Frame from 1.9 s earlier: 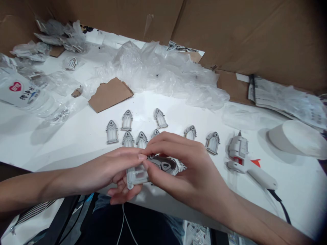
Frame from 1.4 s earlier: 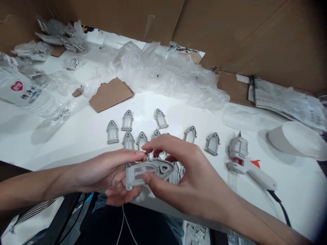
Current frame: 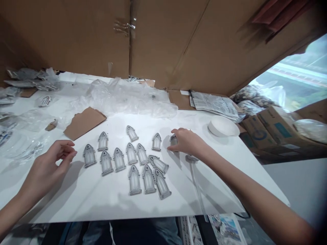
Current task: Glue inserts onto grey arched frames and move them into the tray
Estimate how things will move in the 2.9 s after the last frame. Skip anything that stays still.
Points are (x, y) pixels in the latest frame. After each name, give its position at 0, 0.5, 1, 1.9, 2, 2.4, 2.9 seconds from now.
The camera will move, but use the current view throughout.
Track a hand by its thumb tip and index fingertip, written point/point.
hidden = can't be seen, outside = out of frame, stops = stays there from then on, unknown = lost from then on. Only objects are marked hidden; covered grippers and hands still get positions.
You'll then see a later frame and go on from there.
grey arched frame: (185, 151) (167, 151) (157, 160) (161, 155) (161, 162) (159, 172) (158, 171)
grey arched frame: (174, 141) (167, 153) hidden hidden hidden hidden hidden
left hand: (77, 154)/(72, 147) (74, 153)/(79, 150) (90, 163)/(88, 143) (92, 156)/(90, 141) (90, 155)/(90, 141) (90, 157)/(97, 146) (89, 154)/(100, 149)
right hand: (170, 147)/(173, 137) (164, 162)/(162, 145) (154, 168)/(155, 151) (160, 163)/(165, 158) (160, 169)/(164, 163) (156, 176)/(158, 166) (156, 177)/(160, 173)

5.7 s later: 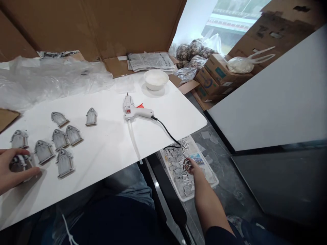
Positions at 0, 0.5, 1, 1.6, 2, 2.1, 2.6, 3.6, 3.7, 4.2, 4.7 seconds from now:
grey arched frame: hidden hidden (20, 168) outside (22, 137) (22, 136) (12, 137) hidden hidden hidden hidden
grey arched frame: (19, 140) (19, 140) (19, 140) (19, 140) (29, 137) hidden hidden hidden hidden hidden hidden
grey arched frame: (44, 152) (44, 152) (44, 152) (44, 152) (44, 152) (44, 152) (44, 152) (48, 145) (46, 146) (24, 163) hidden
grey arched frame: (60, 119) (60, 119) (60, 119) (60, 119) (60, 119) (60, 119) (60, 119) (60, 118) (60, 117) (67, 114) (70, 116)
grey arched frame: (91, 117) (91, 117) (91, 117) (92, 115) (83, 122) (76, 128) (77, 126) hidden hidden hidden hidden

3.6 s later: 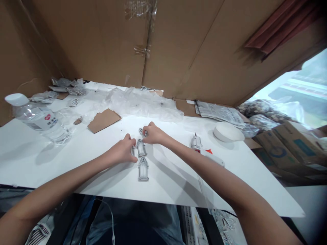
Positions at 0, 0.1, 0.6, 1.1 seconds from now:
grey arched frame: (133, 151) (132, 151) (132, 161) hidden
left hand: (136, 158)/(134, 149) (134, 159)/(133, 149) (135, 178)/(135, 160) (144, 196)/(149, 172)

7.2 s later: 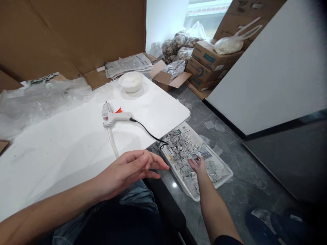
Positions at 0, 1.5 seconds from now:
left hand: (151, 152)/(157, 171) outside
right hand: (198, 152)/(195, 153) outside

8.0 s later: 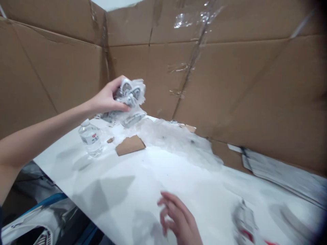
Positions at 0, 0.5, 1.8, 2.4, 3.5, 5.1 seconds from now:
bundle of bagged inserts: (128, 97) (154, 172) (138, 173) (139, 178) (136, 178) (139, 178)
stack of arched inserts: (134, 120) (176, 199) (160, 207) stops
left hand: (132, 109)/(129, 92) (166, 177)/(162, 164) (146, 176)/(148, 161) (146, 184)/(151, 169) (145, 187)/(152, 167) (150, 169)/(151, 164)
right hand: (169, 195)/(161, 188) (180, 190)/(176, 200) (176, 168)/(177, 168) (152, 165)/(154, 164) (158, 168)/(159, 167) (188, 136)/(193, 133)

